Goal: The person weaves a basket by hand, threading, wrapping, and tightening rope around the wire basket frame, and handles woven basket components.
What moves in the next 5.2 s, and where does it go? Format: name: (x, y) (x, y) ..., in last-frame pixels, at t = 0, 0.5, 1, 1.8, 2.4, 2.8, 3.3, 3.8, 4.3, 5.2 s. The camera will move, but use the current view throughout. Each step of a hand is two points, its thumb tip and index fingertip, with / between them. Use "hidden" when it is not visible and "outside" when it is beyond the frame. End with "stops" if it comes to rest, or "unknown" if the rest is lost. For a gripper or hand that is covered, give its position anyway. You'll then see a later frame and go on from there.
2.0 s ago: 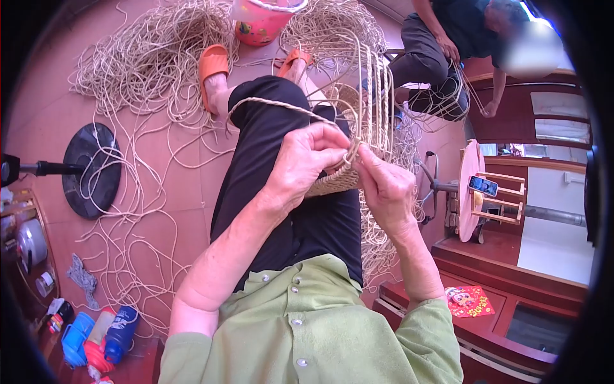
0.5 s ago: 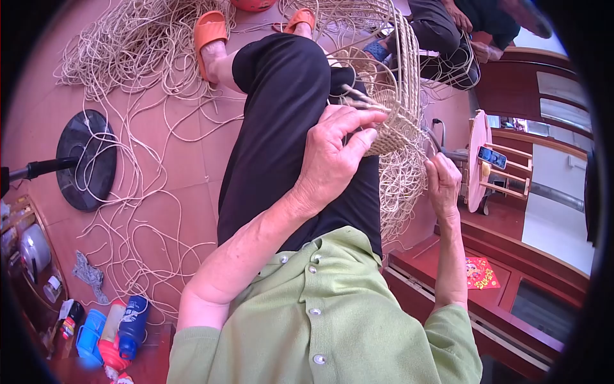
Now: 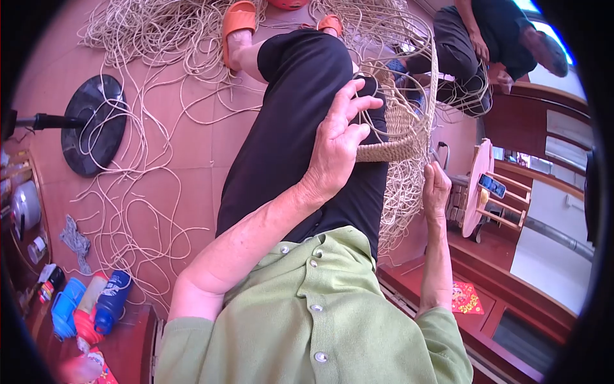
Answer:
wire basket frame, partly woven: (393, 91) (395, 88) (398, 82) (397, 102) (418, 114) (427, 118) (437, 134) (451, 134) (451, 107) (424, 90)
twisted rope strand: (429, 158) (424, 158) (419, 162) (419, 176) (430, 175) (430, 176) (428, 190) (425, 166) (433, 151) (361, 165)
left hand: (364, 129)/(361, 84) (365, 133)/(375, 106) (387, 143)/(396, 127) (408, 169)/(425, 142) (417, 168)/(437, 138) (420, 174)/(438, 145) (406, 195)/(418, 184) (416, 155)/(414, 161) (426, 155)/(429, 150) (224, 92)/(181, 59)
right hand: (429, 163)/(431, 176) (420, 164)/(423, 178) (416, 169)/(419, 180) (409, 183)/(428, 167) (418, 175)/(433, 166) (424, 178)/(435, 173) (426, 194)/(436, 192) (434, 173)/(445, 167) (436, 156)/(454, 150) (415, 157)/(432, 148)

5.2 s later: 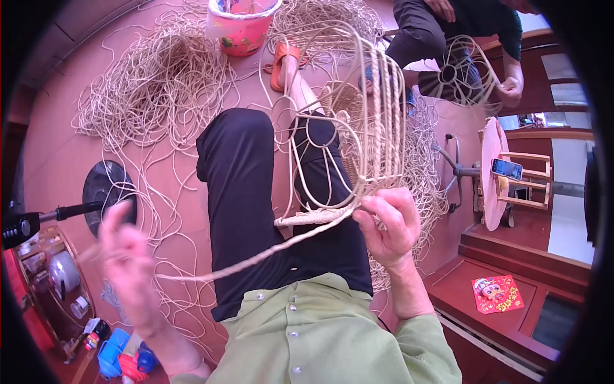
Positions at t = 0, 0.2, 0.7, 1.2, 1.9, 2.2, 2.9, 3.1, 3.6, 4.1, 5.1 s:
wire basket frame, partly woven: (345, 130) (341, 128) (345, 129) (355, 127) (363, 130) (361, 131) (361, 131) (353, 130) (347, 131) (352, 129) (353, 135)
twisted rope strand: (254, 259) (317, 256) (334, 253) (348, 258) (330, 227) (346, 265) (343, 293) (329, 285) (313, 268) (323, 260) (333, 249)
left hand: (137, 244)/(123, 202) (256, 239)/(275, 216) (291, 228)/(299, 218) (320, 207)/(321, 189) (322, 211)/(325, 190) (314, 208)/(324, 178) (321, 216)/(327, 208) (304, 216)/(310, 205) (299, 213)/(299, 200) (326, 211)/(333, 192) (302, 219)/(299, 187)
right hand: (353, 210)/(364, 200) (343, 231)/(338, 219) (365, 216)/(365, 199) (368, 203)/(341, 193) (368, 209)/(369, 203) (431, 190)/(438, 178) (362, 209)/(367, 196) (353, 211)/(351, 191) (361, 194)/(333, 188) (355, 181)/(346, 190) (360, 199)/(365, 193)

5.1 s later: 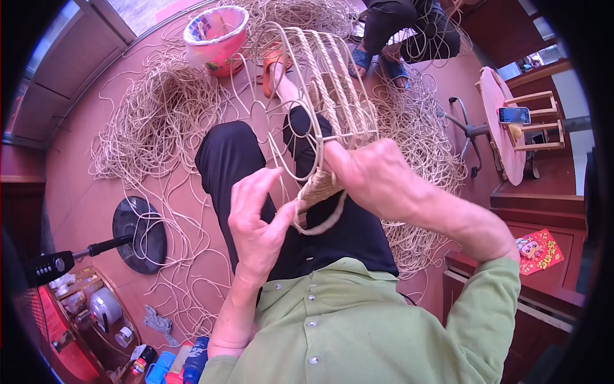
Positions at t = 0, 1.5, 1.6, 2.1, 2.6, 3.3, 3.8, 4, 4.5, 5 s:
wire basket frame, partly woven: (321, 113) (314, 119) (316, 119) (317, 124) (317, 129) (296, 139) (268, 148) stops
twisted rope strand: (326, 225) (331, 168) (334, 169) (360, 178) (372, 178) (352, 199) (433, 218) (463, 228) (451, 218) (419, 218)
left hand: (292, 202)/(279, 171) (301, 177)/(300, 173) (303, 181)/(302, 175) (326, 185)/(320, 172) (333, 183)/(319, 168) (279, 206)/(278, 201) (417, 234)/(434, 217) (449, 232)/(462, 224) (448, 220)/(445, 214) (387, 226)/(388, 209)
right hand: (343, 171)/(344, 164) (356, 171)/(364, 156) (362, 167)/(364, 161) (372, 189)/(369, 185) (380, 179)/(379, 178) (408, 200)/(412, 200) (467, 217)/(466, 228) (496, 226)/(490, 239) (466, 214)/(458, 210) (458, 214)/(460, 215)

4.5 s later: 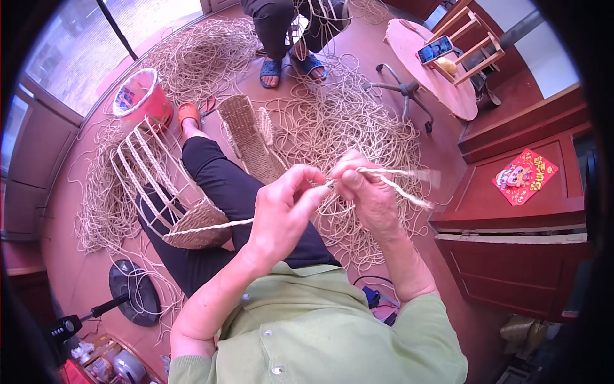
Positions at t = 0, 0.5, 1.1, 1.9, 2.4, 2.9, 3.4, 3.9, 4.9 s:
wire basket frame, partly woven: (171, 187) (171, 187) (164, 187) (159, 182) (158, 187) (150, 190) (152, 184) (157, 177) (160, 186)
twisted rope strand: (326, 184) (280, 198) (228, 155) (161, 270) (206, 218) (250, 179) (182, 152) (196, 150) (169, 263)
left hand: (323, 188)/(319, 183) (247, 217)/(234, 202) (177, 226)/(173, 219) (189, 217)/(180, 211) (246, 251)/(227, 217) (194, 216)/(187, 210) (182, 228)/(178, 218) (203, 226)/(186, 214) (183, 200)/(166, 201)
right hand: (344, 172)/(332, 172) (336, 177)/(340, 176) (175, 157)/(188, 141) (190, 185)/(181, 189) (229, 208)/(218, 199) (363, 126)/(353, 165) (184, 206)/(174, 208) (232, 217)/(236, 220) (194, 187)/(187, 195)

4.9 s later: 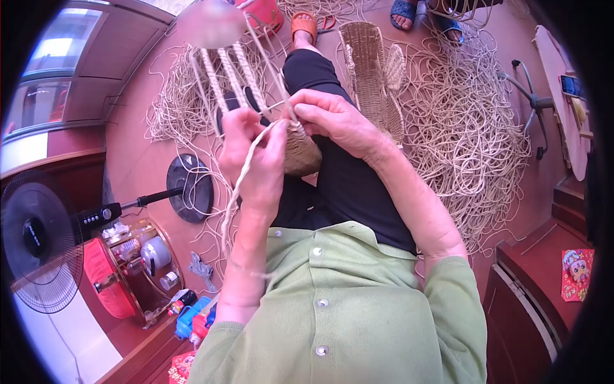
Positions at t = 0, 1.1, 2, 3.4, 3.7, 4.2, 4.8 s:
wire basket frame, partly woven: (251, 96) (251, 96) (262, 95) (251, 112) (251, 112) (245, 102) (260, 98)
twisted rope strand: (235, 192) (328, 126) (318, 122) (414, 227) (415, 237) (266, 221) (271, 95)
left hand: (278, 121)/(254, 117) (266, 130)/(255, 116) (286, 148)/(280, 143) (415, 247)/(418, 230) (413, 253)/(413, 240) (220, 212)/(213, 202) (219, 126)/(239, 109)
right hand: (297, 109)/(284, 115) (318, 78)/(278, 114) (333, 79)/(297, 93) (420, 263)/(437, 233) (391, 287)/(416, 244) (273, 167)/(272, 157) (272, 140)/(264, 130)

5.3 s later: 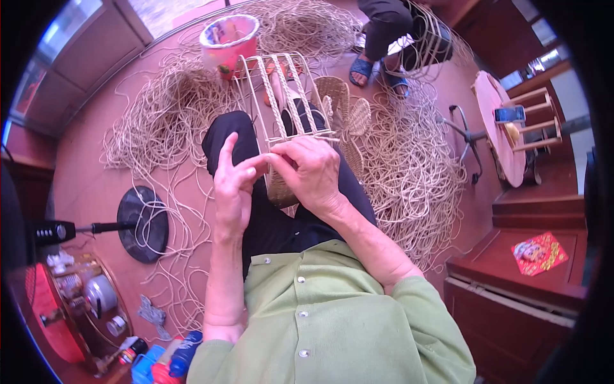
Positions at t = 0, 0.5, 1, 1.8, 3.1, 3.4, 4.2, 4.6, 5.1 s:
wire basket frame, partly woven: (286, 123) (289, 120) (286, 129) (278, 116) (269, 124) (260, 121) (285, 116) (273, 118) (289, 122)
twisted rope strand: (302, 139) (254, 178) (239, 188) (206, 206) (333, 216) (236, 210) (279, 114) (288, 162) (292, 190)
left hand: (251, 169)/(239, 136) (274, 168)/(266, 147) (250, 173)/(256, 166) (186, 224)/(177, 190) (323, 214)/(326, 199) (245, 186)/(240, 177) (307, 132)/(312, 133) (272, 164)/(278, 156) (286, 184)/(281, 172)
right hand: (271, 158)/(278, 151) (253, 241)/(239, 217) (318, 171)/(316, 155) (275, 184)/(264, 169) (312, 240)/(323, 219) (274, 229)/(278, 194) (299, 153)/(285, 148) (295, 178)/(301, 175) (302, 212)/(306, 232)

